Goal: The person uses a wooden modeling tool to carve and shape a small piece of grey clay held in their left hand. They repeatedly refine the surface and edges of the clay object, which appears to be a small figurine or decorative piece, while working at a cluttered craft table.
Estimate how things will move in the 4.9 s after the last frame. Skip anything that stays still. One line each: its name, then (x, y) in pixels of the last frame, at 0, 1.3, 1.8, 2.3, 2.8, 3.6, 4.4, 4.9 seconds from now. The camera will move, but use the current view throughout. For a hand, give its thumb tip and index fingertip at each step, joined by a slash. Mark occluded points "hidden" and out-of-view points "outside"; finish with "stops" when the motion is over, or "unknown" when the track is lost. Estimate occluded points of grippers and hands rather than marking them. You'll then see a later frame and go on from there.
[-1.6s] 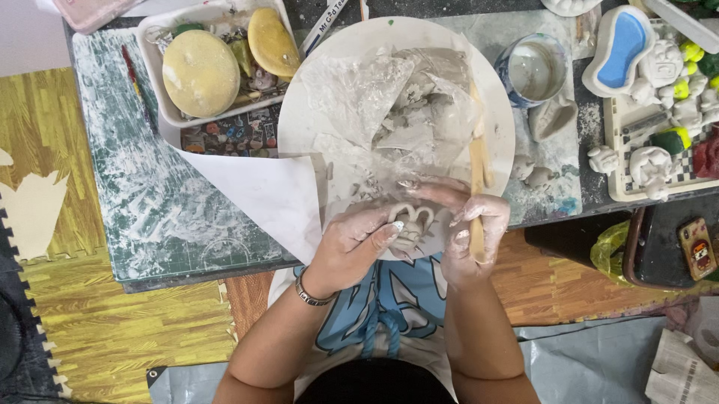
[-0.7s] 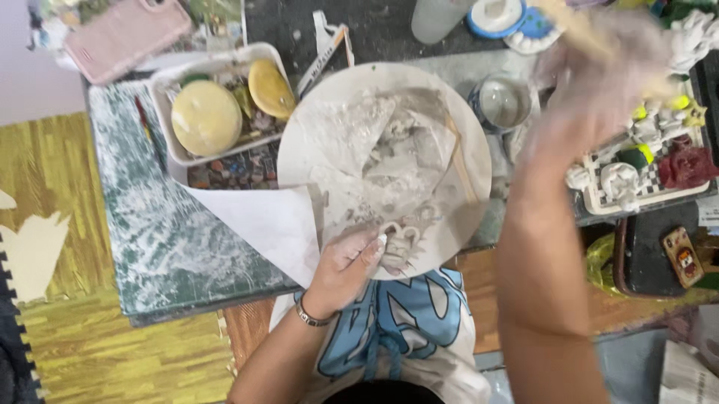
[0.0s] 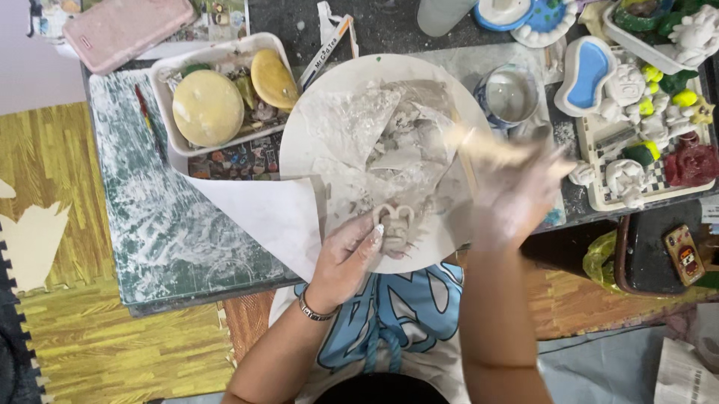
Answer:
wooden modeling knife: (506, 151) (469, 215) (472, 214) (472, 215) (471, 216) (471, 214) (495, 202) (512, 211)
right hand: (547, 162)/(533, 153) (508, 215)/(491, 214) (512, 219)/(494, 214) (509, 221)/(493, 216) (510, 221)/(494, 215) (511, 221)/(492, 216) (525, 205)/(519, 201) (538, 208)/(536, 211)

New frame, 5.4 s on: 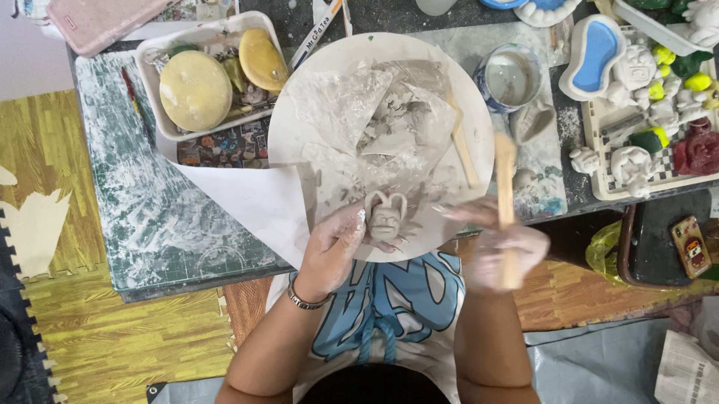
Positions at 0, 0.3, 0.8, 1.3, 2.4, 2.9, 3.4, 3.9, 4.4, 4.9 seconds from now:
small grey clay figurine: (384, 217) (389, 220) (389, 223) (389, 219) (388, 220) (386, 220) (380, 200) stops
wooden modeling knife: (507, 211) (432, 179) (431, 182) (453, 186) (461, 190) outside (529, 66) (466, 247) (467, 250) (423, 214)
left hand: (360, 222)/(381, 198) (364, 222)/(382, 217) (370, 220)/(387, 212) (369, 221)/(386, 211) (366, 220)/(387, 206) (365, 227)/(383, 205) (363, 213)/(372, 190) (361, 221)/(376, 199) (360, 220)/(372, 198) (368, 220)/(381, 209)
right hand: (467, 253)/(494, 220) (380, 261)/(419, 217) (378, 254)/(417, 219) (391, 247)/(439, 205) (394, 242)/(439, 212) outside (559, 93)/(544, 73) (498, 282)/(474, 256) (505, 283)/(474, 257) (380, 234)/(405, 214)

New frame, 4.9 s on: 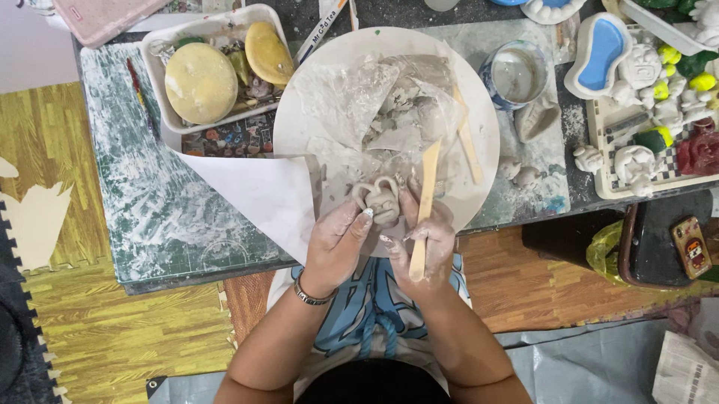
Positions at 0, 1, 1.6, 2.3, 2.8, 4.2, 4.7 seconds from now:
small grey clay figurine: (380, 202) (391, 212) (392, 211) (394, 212) (393, 210) (400, 217) (402, 217)
wooden modeling knife: (425, 211) (442, 223) (444, 223) (440, 221) (438, 224) (459, 225) (460, 225)
left hand: (369, 217)/(382, 206) (379, 222)/(394, 209) (383, 224)/(395, 209) (383, 223)/(392, 205) (382, 226)/(393, 210) (370, 221)/(390, 204) (377, 219)/(395, 204)
right hand: (381, 231)/(407, 211) (393, 240)/(424, 241) (400, 250)/(430, 240) (403, 249)/(428, 237) (386, 248)/(419, 239) (391, 231)/(432, 236) (394, 232)/(432, 237)

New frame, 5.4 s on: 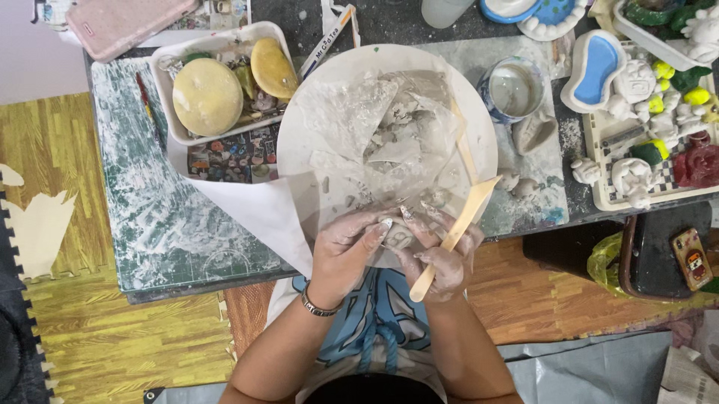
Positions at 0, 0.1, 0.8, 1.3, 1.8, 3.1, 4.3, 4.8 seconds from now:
small grey clay figurine: (397, 233) (397, 233) (398, 230) (399, 231) (398, 227) (405, 222) (407, 233) (409, 234)
wooden modeling knife: (454, 237) (452, 237) (455, 236) (455, 236) (455, 233) (448, 235) (485, 229) (495, 228)
left hand: (384, 230)/(394, 215) (383, 230)/(393, 217) (384, 230)/(395, 215) (380, 226)/(393, 215) (374, 225)/(391, 207) (381, 238)/(400, 217) (407, 258)/(410, 231) (408, 259)/(411, 229)
right hand: (395, 243)/(427, 250) (395, 244)/(427, 249) (393, 239)/(428, 248) (394, 239)/(429, 251) (394, 240)/(431, 246) (389, 242)/(432, 234) (544, 230)/(500, 232) (556, 228)/(513, 231)

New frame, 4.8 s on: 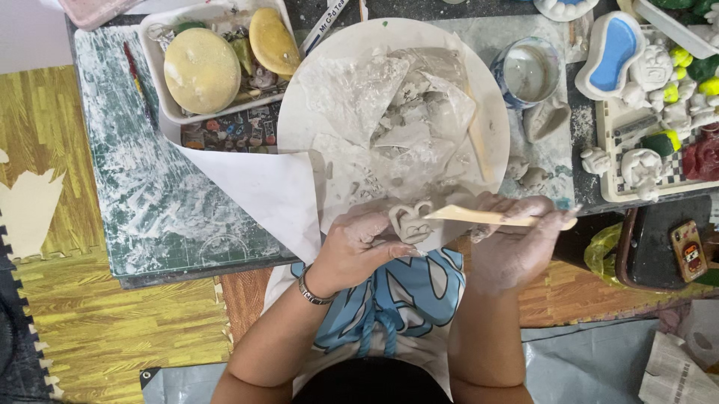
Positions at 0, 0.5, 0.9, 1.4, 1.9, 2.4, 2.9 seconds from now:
small grey clay figurine: (411, 223) (415, 229) (416, 230) (413, 220) (403, 210) (401, 203) (402, 199)
wooden modeling knife: (500, 219) (456, 186) (446, 188) (447, 186) (456, 198) (493, 226) (458, 203)
left hand: (409, 249)/(413, 218) (411, 252)/(414, 219) (411, 252)/(412, 218) (404, 245)/(408, 211) (400, 236)/(392, 171) (397, 227)/(387, 168) (388, 229)/(378, 168)
right hand: (563, 220)/(518, 222) (429, 222)/(457, 195) (421, 224)/(449, 197) (445, 202)/(454, 190) (425, 240)/(447, 216) (479, 266)/(473, 236) (392, 245)/(439, 220)

